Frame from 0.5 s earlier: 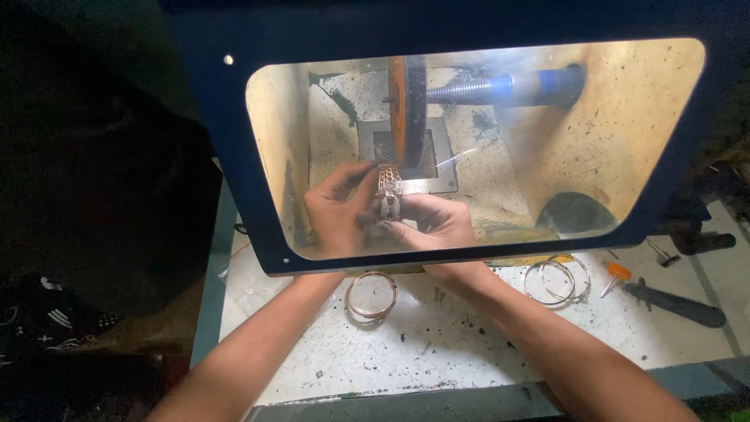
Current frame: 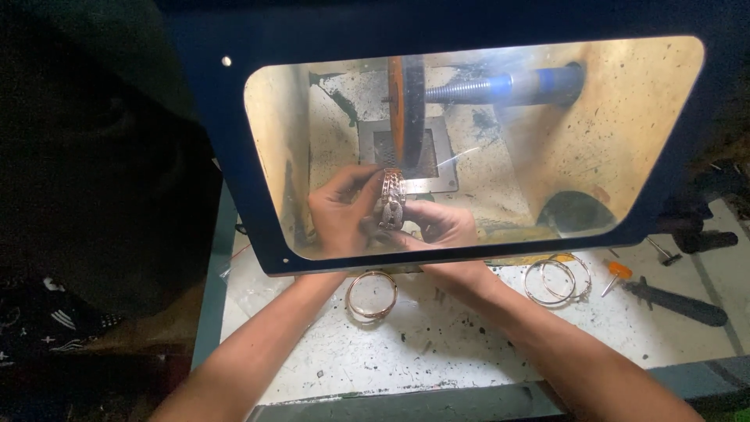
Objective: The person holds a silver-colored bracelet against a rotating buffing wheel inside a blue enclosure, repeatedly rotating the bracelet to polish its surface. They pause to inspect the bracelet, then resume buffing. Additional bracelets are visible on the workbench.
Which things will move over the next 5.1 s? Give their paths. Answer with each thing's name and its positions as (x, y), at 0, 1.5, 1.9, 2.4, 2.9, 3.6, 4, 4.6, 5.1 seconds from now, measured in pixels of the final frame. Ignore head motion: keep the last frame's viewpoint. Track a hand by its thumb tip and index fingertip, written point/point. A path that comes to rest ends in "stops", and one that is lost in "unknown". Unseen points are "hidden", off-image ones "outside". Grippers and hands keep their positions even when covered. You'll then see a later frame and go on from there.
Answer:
left hand: (385, 170)/(383, 168) (378, 168)/(371, 158) (381, 171)/(380, 165) (386, 174)/(388, 171) (390, 177)/(393, 174) (393, 183)/(393, 176) (394, 188)/(387, 174) stops
right hand: (367, 236)/(372, 201) (367, 216)/(369, 202) (379, 233)/(374, 215) (383, 239)/(380, 215) (388, 243)/(384, 217) (391, 241)/(388, 219) (388, 235)/(382, 215) (391, 233)/(384, 213) (391, 242)/(382, 217)

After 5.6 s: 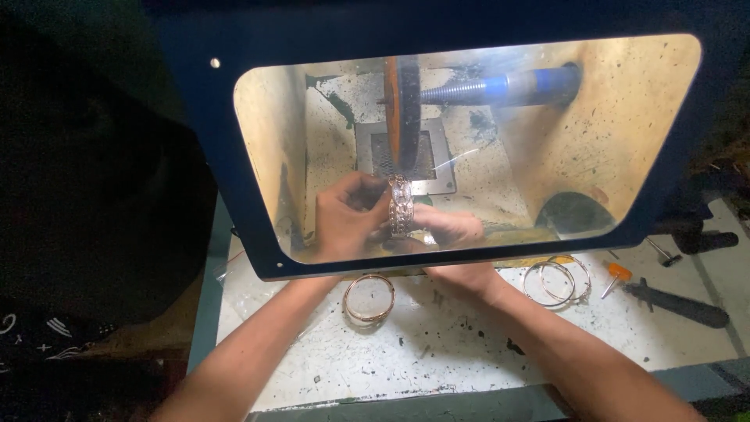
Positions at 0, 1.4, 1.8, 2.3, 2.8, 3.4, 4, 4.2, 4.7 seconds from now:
stack of ornate chain-pattern bracelets: (400, 206) (398, 190) (399, 192) (401, 194) (423, 229) (501, 326) stops
bunch of thin silver bangles: (557, 281) (557, 281) (557, 281) (557, 281) (557, 281) (557, 281) (557, 309) (555, 338) (521, 325)
left hand: (393, 191)/(384, 180) (397, 189)/(391, 180) (400, 189)/(395, 179) (402, 190)/(395, 181) (391, 187)/(381, 172) (379, 178)/(386, 175) (387, 185)/(387, 179) (388, 185)/(388, 179) (383, 181)/(389, 178)
right hand: (386, 241)/(379, 219) (373, 199)/(372, 188) (377, 193)/(376, 183) (381, 186)/(378, 170) (421, 242)/(417, 228) (543, 363)/(542, 333) (568, 331)/(567, 330) (563, 362)/(556, 363) (529, 355)/(528, 346)

